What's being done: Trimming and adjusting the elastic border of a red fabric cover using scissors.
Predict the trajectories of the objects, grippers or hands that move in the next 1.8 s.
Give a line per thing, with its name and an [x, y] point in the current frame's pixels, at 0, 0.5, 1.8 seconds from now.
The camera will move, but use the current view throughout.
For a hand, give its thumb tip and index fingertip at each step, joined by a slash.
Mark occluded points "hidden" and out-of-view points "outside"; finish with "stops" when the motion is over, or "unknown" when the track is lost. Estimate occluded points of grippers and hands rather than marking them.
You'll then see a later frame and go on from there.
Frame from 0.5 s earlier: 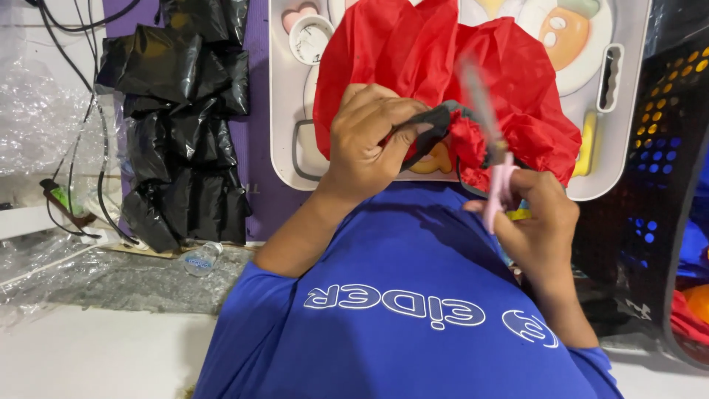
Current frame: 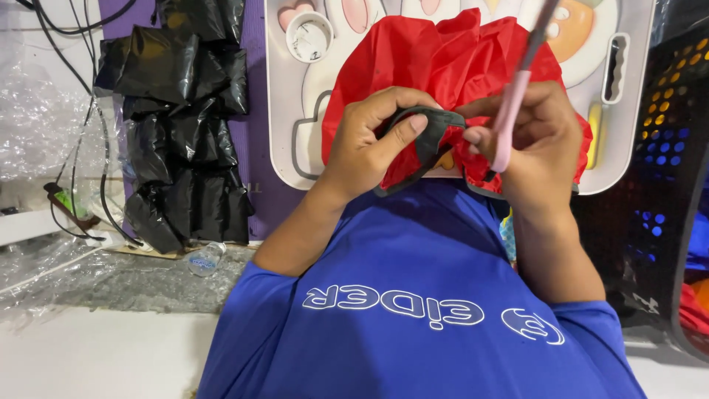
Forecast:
pink-handled scissors: [522, 75] [546, 96] [490, 152]
left hand: [425, 118]/[438, 111] [412, 103]/[423, 102] [415, 113]/[429, 110]
right hand: [461, 131]/[500, 106] [483, 145]/[524, 135] [470, 203]/[504, 189]

